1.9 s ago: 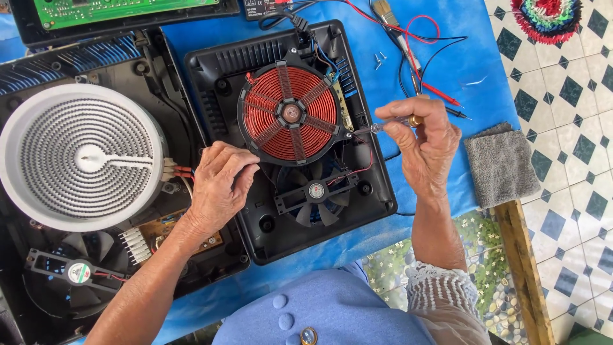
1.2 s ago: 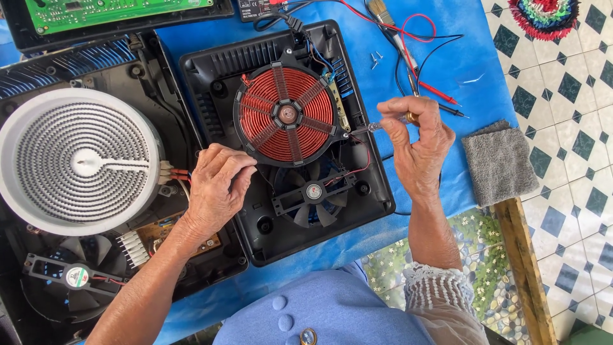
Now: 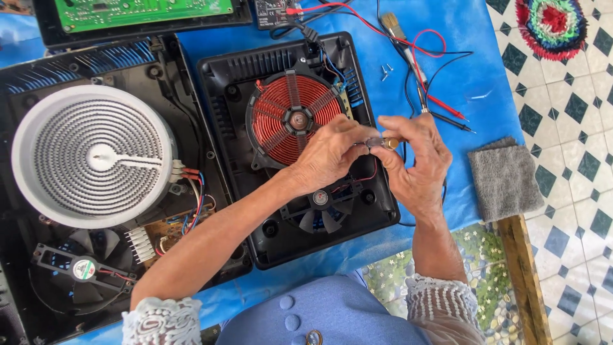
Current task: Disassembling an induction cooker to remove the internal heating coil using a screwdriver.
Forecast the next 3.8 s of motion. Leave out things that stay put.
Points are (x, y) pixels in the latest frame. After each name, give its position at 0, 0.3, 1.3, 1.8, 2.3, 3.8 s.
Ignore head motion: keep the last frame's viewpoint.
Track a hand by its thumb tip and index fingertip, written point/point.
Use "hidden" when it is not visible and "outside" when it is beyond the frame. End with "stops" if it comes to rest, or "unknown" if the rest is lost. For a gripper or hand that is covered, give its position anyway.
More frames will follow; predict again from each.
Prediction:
clear-handled screwdriver with brass cap: (377, 143) (380, 142) (377, 146) (378, 145) (379, 142) (387, 133)
left hand: (370, 146)/(374, 137) (370, 141)/(365, 141) (368, 142)/(363, 142) (369, 141)/(361, 140) (361, 133)/(360, 136) (376, 143)/(363, 142)
right hand: (372, 145)/(382, 116) (377, 145)/(397, 132) (376, 139)/(409, 122) (378, 139)/(398, 127) (380, 128)/(407, 128) (387, 132)/(395, 113)

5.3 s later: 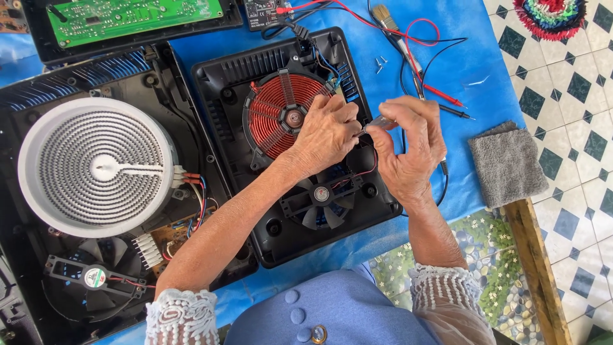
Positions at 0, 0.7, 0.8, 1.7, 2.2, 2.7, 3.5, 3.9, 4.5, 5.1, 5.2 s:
clear-handled screwdriver with brass cap: (377, 125) (377, 133) (377, 134) (401, 138) (403, 128) (428, 115) (357, 50) (311, 45) (309, 42) (294, 36) (291, 34)
small silver screw: hidden hidden hidden (375, 126) hidden hidden (377, 82) stops
left hand: (364, 132)/(348, 134) (365, 138)/(349, 135) (365, 140)/(351, 135) (373, 120)/(373, 125) (373, 120)/(376, 116) (296, 105)/(303, 108) (270, 76)/(291, 73) (284, 58)/(296, 54) (287, 55)/(300, 51) (282, 58)/(273, 71) (279, 63)/(276, 71)
right hand: (371, 122)/(382, 105) (377, 130)/(391, 115) (378, 134)/(391, 118) (372, 125)/(380, 118) (384, 113)/(387, 119) (380, 78)/(387, 79) (363, 30)/(370, 16) (309, 31)/(312, 17) (303, 32)/(304, 16) (279, 40)/(279, 26) (274, 38)/(274, 22)

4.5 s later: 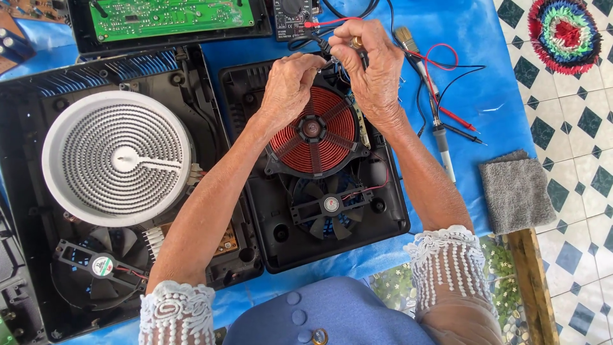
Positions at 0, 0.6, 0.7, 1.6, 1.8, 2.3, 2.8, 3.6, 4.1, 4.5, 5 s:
clear-handled screwdriver with brass cap: (339, 56) (325, 48) (322, 46) (336, 53) (336, 54) (333, 29) (331, 35) (333, 31) (337, 38) (334, 45) (327, 46)
left hand: (312, 65)/(325, 63) (308, 68)/(299, 80) (304, 72)/(301, 79) (331, 53)/(318, 59) (328, 57)/(332, 55) (336, 52)/(316, 57) (333, 49)/(320, 49) (324, 56)/(312, 62) (310, 65)/(315, 69) (296, 80)/(314, 69) (298, 76)/(315, 70)
right hand: (334, 45)/(338, 31) (310, 51)/(312, 38) (306, 49)/(308, 34) outside/(334, 21) (321, 4)/(319, 35) (322, 27)/outside (318, 20)/(337, 15) (322, 23)/(327, 14) (335, 23)/(339, 9) (334, 29)/(336, 16) (318, 32)/(328, 28)

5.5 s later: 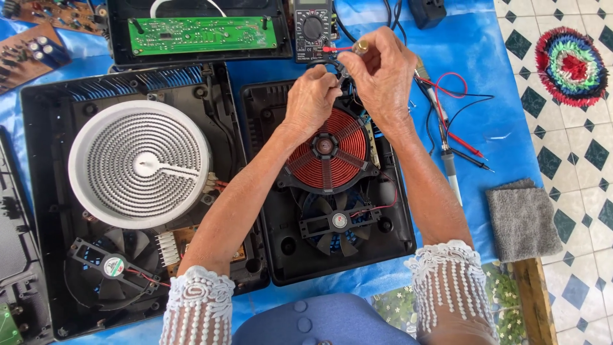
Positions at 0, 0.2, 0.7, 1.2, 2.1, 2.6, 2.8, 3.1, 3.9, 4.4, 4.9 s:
right hand: (341, 50)/(358, 54) (343, 52)/(360, 40) (353, 48)/(355, 33) (348, 48)/(349, 41) (343, 53)/(347, 47) (341, 58)/(357, 43) (348, 53)/(351, 39) (351, 51)/(363, 39) (359, 47)/(355, 33) (362, 46)/(356, 41) (357, 48)/(366, 49)

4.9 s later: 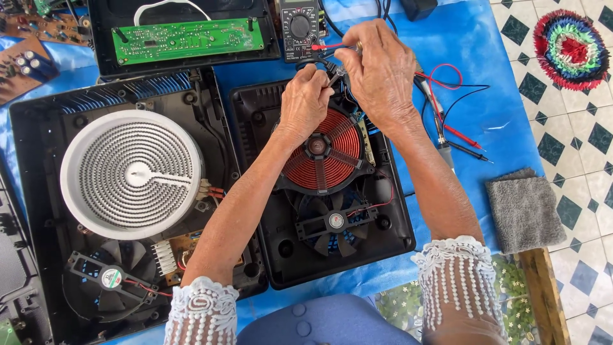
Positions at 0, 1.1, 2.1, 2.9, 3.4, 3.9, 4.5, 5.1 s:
clear-handled screwdriver with brass cap: (340, 71) (343, 68) (335, 72) (335, 74) (358, 56) hidden hidden (476, 127)
left hand: (325, 86)/(319, 90) (323, 83)/(321, 90) (329, 87)/(318, 91) (328, 88)/(322, 91) (323, 83)/(322, 88) (349, 70)/(355, 64) (361, 88)/(363, 74) (295, 141)/(302, 141)
right hand: (341, 45)/(350, 45) (334, 46)/(362, 34) (337, 42)/(339, 41) (350, 63)/(330, 51) (371, 32)/(365, 16) (389, 56)/(383, 60) (397, 78)/(396, 87) (404, 102)/(421, 111)

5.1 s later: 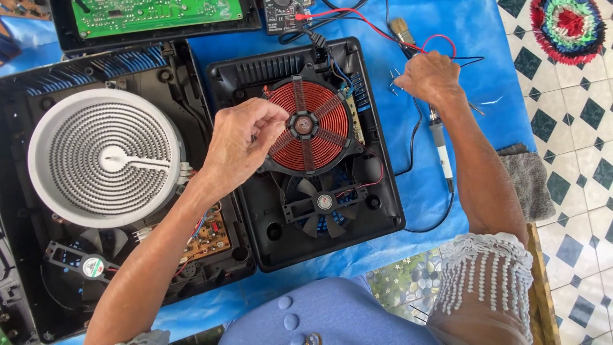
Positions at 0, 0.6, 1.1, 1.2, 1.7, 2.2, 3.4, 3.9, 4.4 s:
clear-handled screwdriver with brass cap: (469, 105) hidden hidden hidden (415, 172) hidden hidden hidden hidden
round copper induction coil in black frame: (303, 125) (304, 124) (303, 124) (302, 124) (302, 125) (302, 124) (283, 89) (265, 65) (252, 66)
left hand: (279, 123)/(286, 123) (279, 163)/(269, 133) (285, 175)/(273, 133) (285, 173)/(272, 133) (288, 172)/(275, 138) (288, 178)/(272, 138) (256, 131)/(236, 114) (225, 96)/(213, 99) (209, 89)/(199, 105)
right hand: (395, 80)/(413, 90) (348, 125)/(356, 114) (346, 154)/(356, 132) (347, 152)/(357, 134) (342, 148)/(358, 142) (346, 157)/(360, 144) (310, 69)/(325, 61) (283, 22)/(293, 15) (248, 2)/(268, 4)

